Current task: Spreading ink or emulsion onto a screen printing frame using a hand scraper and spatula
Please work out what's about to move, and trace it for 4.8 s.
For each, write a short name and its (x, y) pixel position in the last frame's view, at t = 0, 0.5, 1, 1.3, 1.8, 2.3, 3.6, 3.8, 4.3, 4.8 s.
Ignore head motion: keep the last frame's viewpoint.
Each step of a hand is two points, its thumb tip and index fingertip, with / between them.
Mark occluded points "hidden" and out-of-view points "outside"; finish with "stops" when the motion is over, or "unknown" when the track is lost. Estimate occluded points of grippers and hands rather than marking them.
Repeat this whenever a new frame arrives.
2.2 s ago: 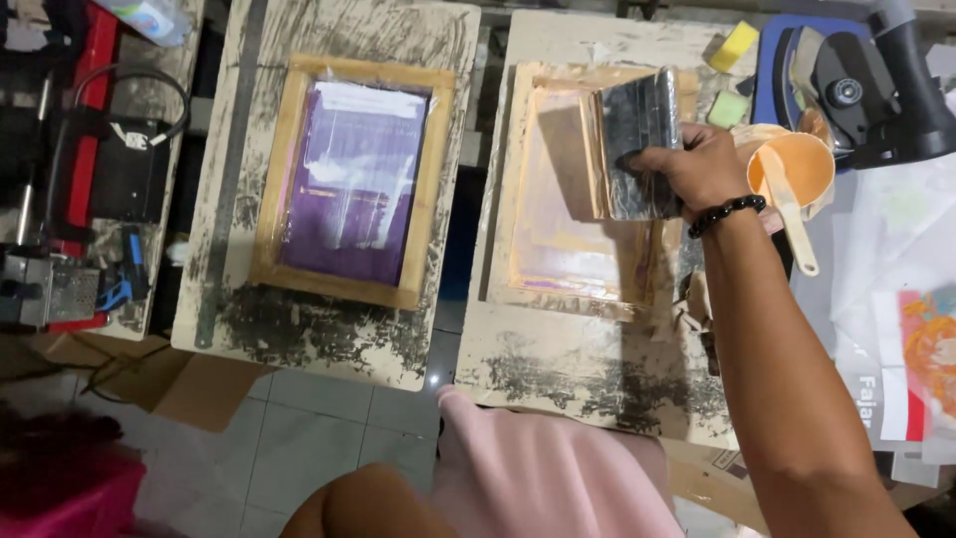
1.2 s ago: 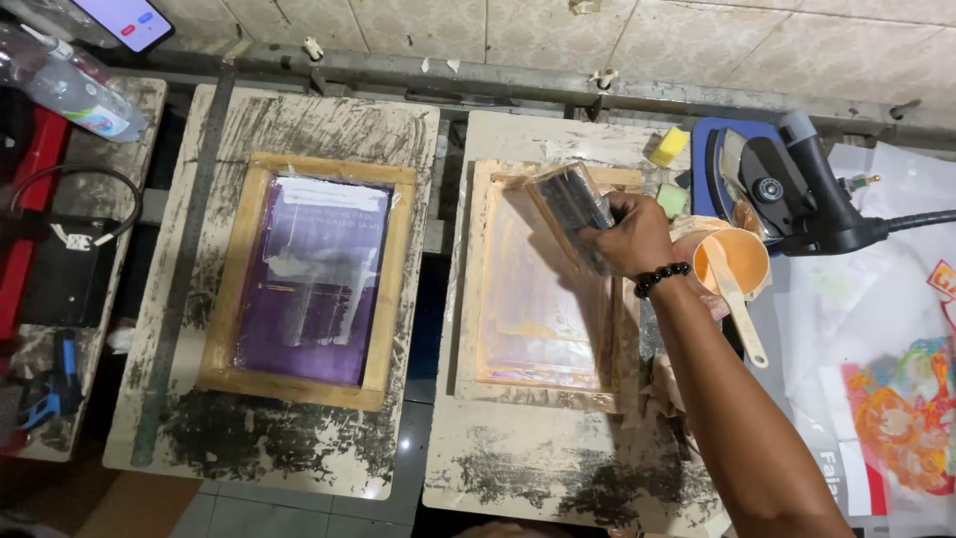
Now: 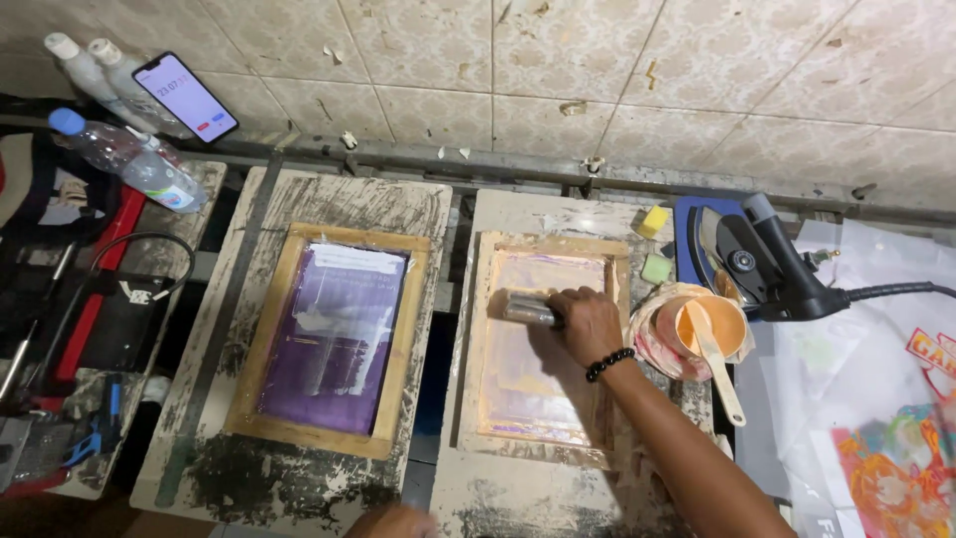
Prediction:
ink-stained grey squeegee: (538, 312) (531, 366) (538, 331) (543, 273) (534, 363) (537, 336) (544, 291) (536, 293) (543, 310) (547, 283)
left hand: outside (481, 359)/(486, 338) stops
right hand: (557, 308)/(547, 299) (558, 387)/(552, 371) (553, 344)/(548, 338) (565, 288)/(562, 280) (567, 377)/(560, 366) (561, 349)/(561, 341) (568, 306)/(564, 294) (555, 312)/(559, 295) (565, 326)/(562, 319) (574, 300)/(568, 287)

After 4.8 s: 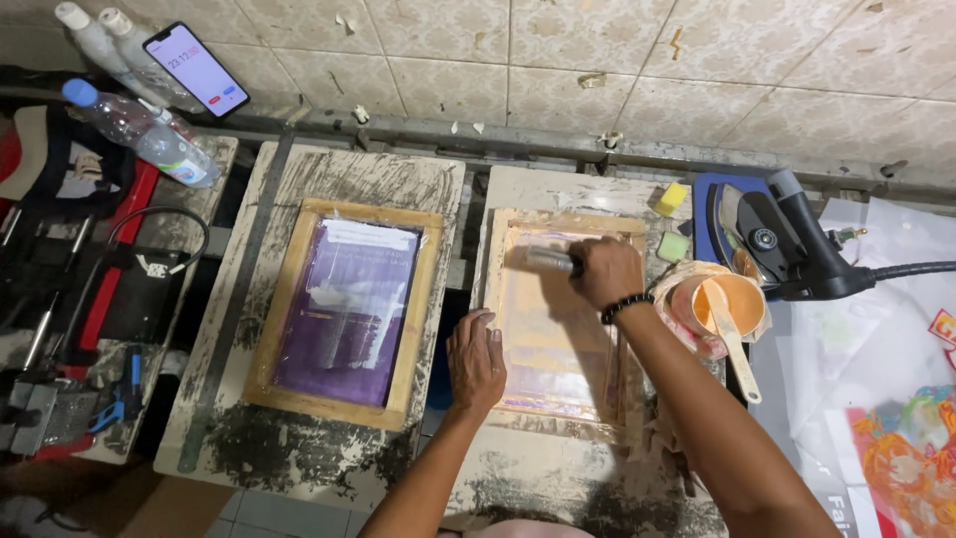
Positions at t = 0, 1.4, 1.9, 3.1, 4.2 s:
ink-stained grey squeegee: (556, 262) (549, 342) (562, 273) (571, 335) (525, 319)
long cream spatula: (732, 339) (732, 339) (732, 339) (732, 339) (694, 377)
left hand: (492, 329)/(497, 319) (485, 331)/(495, 318) (485, 329)/(495, 316) (536, 331)/(552, 339) (493, 285)/(478, 286)
right hand: (583, 279)/(578, 265) (560, 356)/(561, 339) (573, 286)/(578, 267) (546, 389)/(573, 368) (732, 415)/(711, 384)

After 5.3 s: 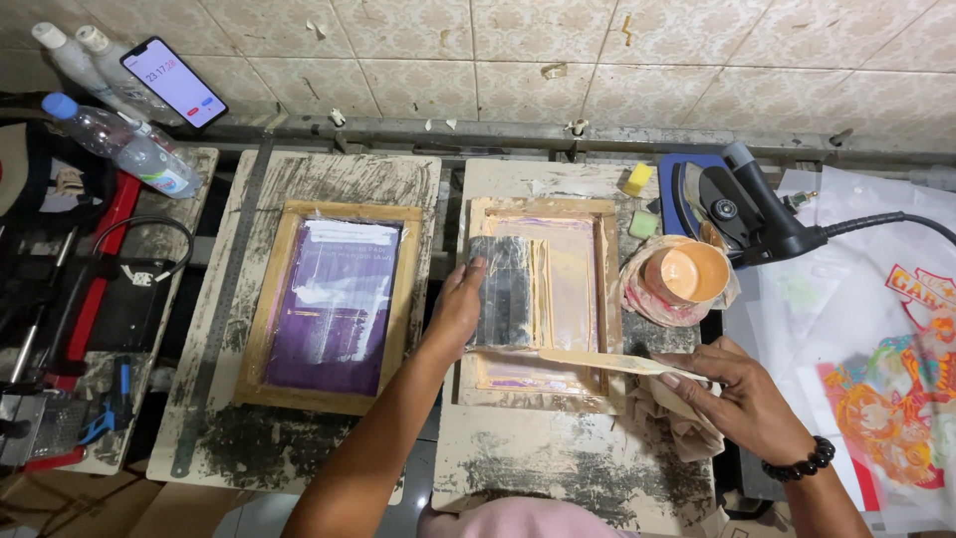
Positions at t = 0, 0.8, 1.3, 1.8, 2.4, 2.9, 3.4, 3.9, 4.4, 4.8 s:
ink-stained grey squeegee: (509, 293) (510, 296) (513, 301) (513, 314) (513, 331) (508, 317) (515, 322) stops
long cream spatula: (627, 365) (622, 362) (624, 348) (622, 328) (626, 298) (610, 278) (644, 290) (640, 290) (637, 290) (637, 298)
left hand: (478, 258)/(462, 264) (479, 259)/(462, 266) (484, 263)/(467, 268) (481, 275)/(468, 274) (482, 292)/(468, 290) (517, 310)/(462, 278) (504, 355)/(506, 329) (509, 354)/(512, 323) (504, 356)/(511, 325) (498, 350)/(509, 327)
right hand: (674, 383)/(657, 355) (672, 382)/(654, 354) (666, 369)/(653, 343) (666, 348)/(653, 325) (668, 320)/(661, 295) (657, 308)/(661, 290) (681, 316)/(683, 295) (676, 317)/(679, 293) (676, 316)/(677, 295) (674, 324)/(673, 299)

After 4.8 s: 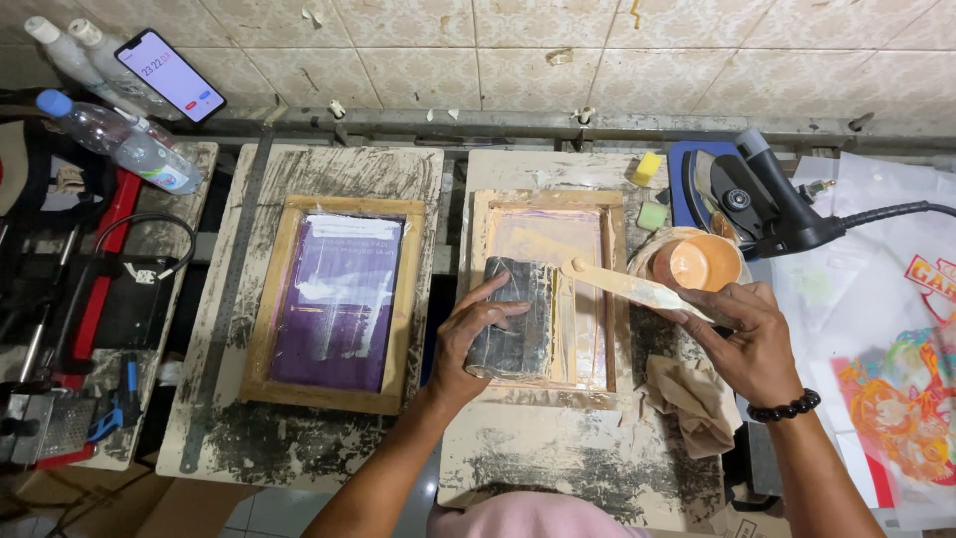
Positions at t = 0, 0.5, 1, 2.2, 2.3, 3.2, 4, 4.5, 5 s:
ink-stained grey squeegee: (521, 320) (519, 316) (514, 309) (513, 306) (512, 305) (499, 302) (510, 298) stops
long cream spatula: (642, 291) (639, 301) (635, 319) (637, 341) (637, 345) (650, 331) (653, 307) (600, 316) (608, 313)
left hand: (499, 347)/(510, 324) (496, 344)/(509, 321) (487, 332)/(497, 318) (507, 330)/(501, 309) (502, 329)/(495, 314) (473, 327)/(484, 312) (494, 316)/(491, 300) (498, 320)/(495, 304) (506, 320)/(496, 297)
right hand: (681, 318)/(680, 293) (684, 330)/(681, 298) (683, 348)/(675, 316) (687, 371)/(674, 339) (687, 373)/(674, 343) (690, 361)/(687, 336) (684, 352)/(687, 327) (623, 377)/(635, 348) (630, 371)/(640, 342)

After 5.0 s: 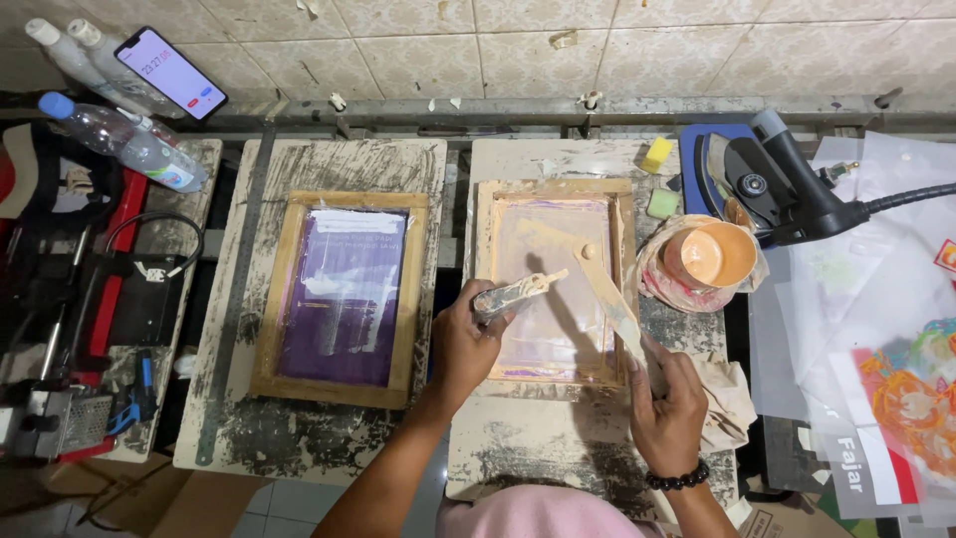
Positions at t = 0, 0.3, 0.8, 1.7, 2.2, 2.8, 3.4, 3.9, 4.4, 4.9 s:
ink-stained grey squeegee: (515, 293) (506, 312) (504, 324) stops
long cream spatula: (615, 306) (620, 301) (597, 293) (579, 288) (583, 276) (567, 276) (569, 280) (580, 305) (579, 288) (598, 314)
left hand: (510, 315)/(499, 292) (511, 323)/(491, 308) (503, 324)/(484, 329) (500, 328)/(478, 335) (504, 335)/(483, 338) (504, 333)/(482, 335) (502, 332)/(480, 336) (506, 329)/(484, 333) (503, 332)/(483, 333) (512, 333)/(493, 327)
right hand: (638, 366)/(649, 336) (636, 352)/(642, 327) (603, 318)/(609, 295) (588, 330)/(584, 300) (586, 313)/(593, 289) (576, 319)/(576, 283) (581, 339)/(578, 299) (581, 366)/(584, 338) (575, 339)/(580, 305) (608, 353)/(609, 331)

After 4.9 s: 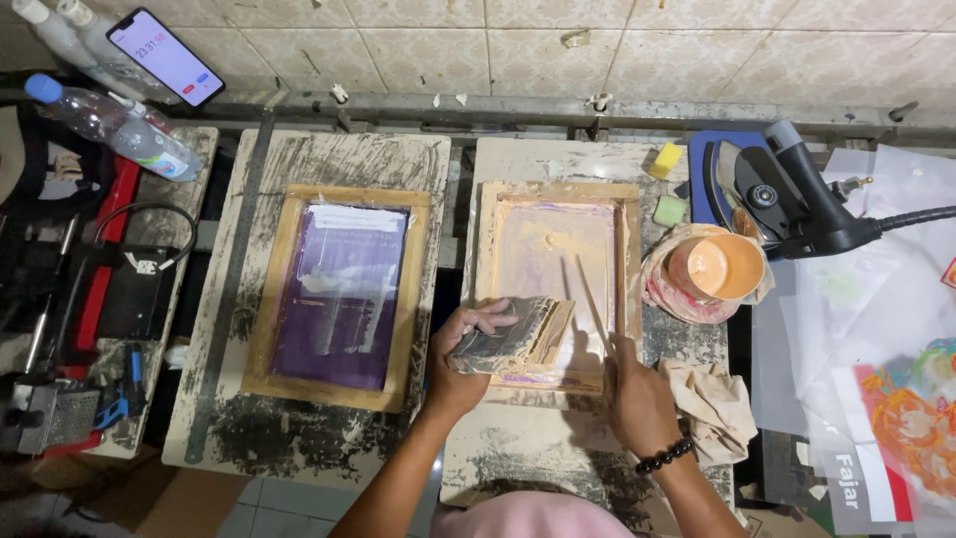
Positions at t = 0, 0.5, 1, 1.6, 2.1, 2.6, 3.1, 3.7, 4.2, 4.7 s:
ink-stained grey squeegee: (511, 335) (511, 337) (513, 335) (516, 336) (513, 336) (515, 334) (515, 335) (532, 340) (523, 325) (519, 308)
long cream spatula: (600, 321) (563, 293) (556, 289) (595, 330) (600, 285) (596, 305) (646, 300) (684, 324) (665, 354) (651, 353)
left hand: (513, 341)/(494, 335) (512, 337)/(487, 342) (513, 330)/(489, 338) (515, 339)/(498, 336) (511, 332)/(491, 339) (515, 335)/(493, 337) (515, 340)/(496, 335) (528, 357)/(512, 351) (515, 336)/(509, 335) (504, 318)/(502, 319)
right hand: (609, 362)/(611, 339) (577, 321)/(574, 299) (578, 342)/(576, 346) (619, 375)/(607, 328) (592, 320)/(604, 296) (594, 350)/(599, 320) (679, 349)/(664, 325) (724, 377)/(712, 343) (709, 385)/(698, 352) (696, 384)/(683, 351)

